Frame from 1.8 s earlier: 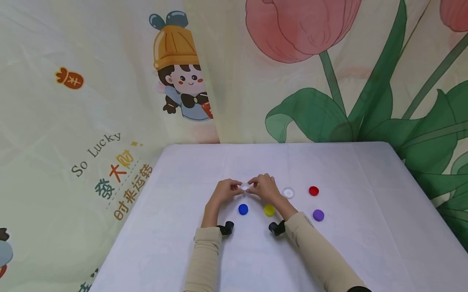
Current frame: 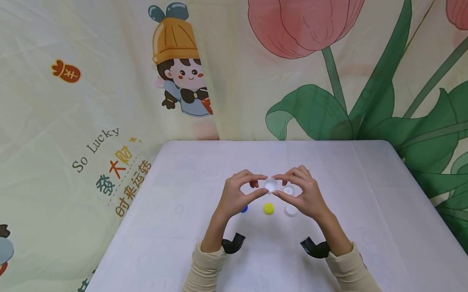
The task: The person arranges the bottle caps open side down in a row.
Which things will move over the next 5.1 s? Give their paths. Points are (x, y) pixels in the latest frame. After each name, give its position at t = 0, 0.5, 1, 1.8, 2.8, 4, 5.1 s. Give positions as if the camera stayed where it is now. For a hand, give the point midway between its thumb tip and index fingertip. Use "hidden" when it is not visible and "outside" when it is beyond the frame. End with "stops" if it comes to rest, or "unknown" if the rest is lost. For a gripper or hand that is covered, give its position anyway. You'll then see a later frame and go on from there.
small plain white bottle cap: (271, 185) (272, 188) (271, 187) (275, 189) (272, 185) (246, 186) hidden
left hand: (254, 185) (255, 187) (255, 186) (260, 188) (256, 185) (233, 184) (253, 185)
right hand: (263, 186) (262, 188) (264, 190) (266, 189) (262, 185) (237, 185) (256, 184)

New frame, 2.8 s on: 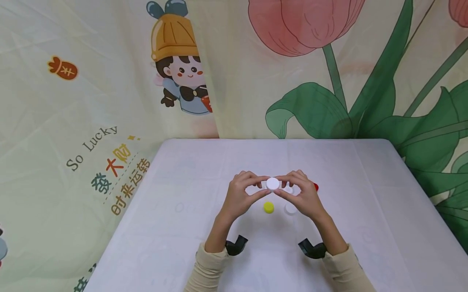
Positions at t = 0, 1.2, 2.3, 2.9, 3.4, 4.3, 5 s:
small plain white bottle cap: (272, 184) (246, 185) hidden hidden hidden hidden hidden
white bottle cap with printed top: hidden hidden (268, 188) (271, 185) (279, 182) (281, 187) (276, 182)
left hand: (256, 184) (232, 183) (253, 184) (257, 184) (263, 182) (264, 186) (261, 183)
right hand: (262, 184) (236, 184) (256, 183) (259, 185) (266, 183) (267, 188) (268, 187)

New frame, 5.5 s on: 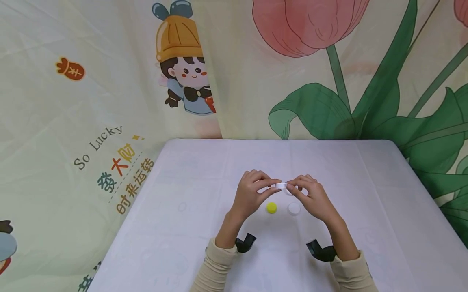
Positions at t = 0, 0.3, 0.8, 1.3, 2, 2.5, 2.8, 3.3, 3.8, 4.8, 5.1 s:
white bottle cap with printed top: (282, 186) (282, 188) (283, 189) (284, 186) (274, 174) (271, 186) (272, 187) hidden hidden hidden hidden
wide white bottle cap: (290, 191) (290, 191) (290, 191) (290, 191) (290, 191) (290, 191) (290, 191) (290, 191) (291, 189) (298, 174) (297, 176)
left hand: (266, 185) (268, 187) (269, 187) (267, 187) (260, 176) (257, 187) (257, 187) (272, 183) (276, 188) (282, 176) (281, 178)
right hand: (272, 186) (271, 187) (272, 187) (271, 186) (263, 176) (260, 186) (261, 187) (277, 180) (281, 188) (289, 176) (289, 178)

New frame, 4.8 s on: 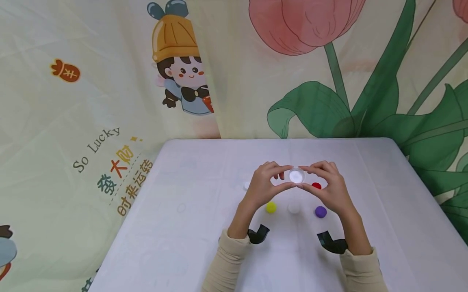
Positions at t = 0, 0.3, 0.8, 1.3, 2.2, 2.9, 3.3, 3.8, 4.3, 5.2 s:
wide white bottle cap: (295, 176) (295, 178) (295, 179) (295, 180) (296, 179) (297, 177) (297, 177) (298, 174) (295, 185) hidden
left hand: (280, 177) (279, 179) (276, 172) (277, 179) (278, 179) (279, 178) (280, 178) (282, 175) (279, 185) (294, 184)
right hand: (288, 177) (287, 179) (287, 180) (286, 181) (287, 179) (287, 178) (288, 178) (288, 176) (285, 185) (301, 182)

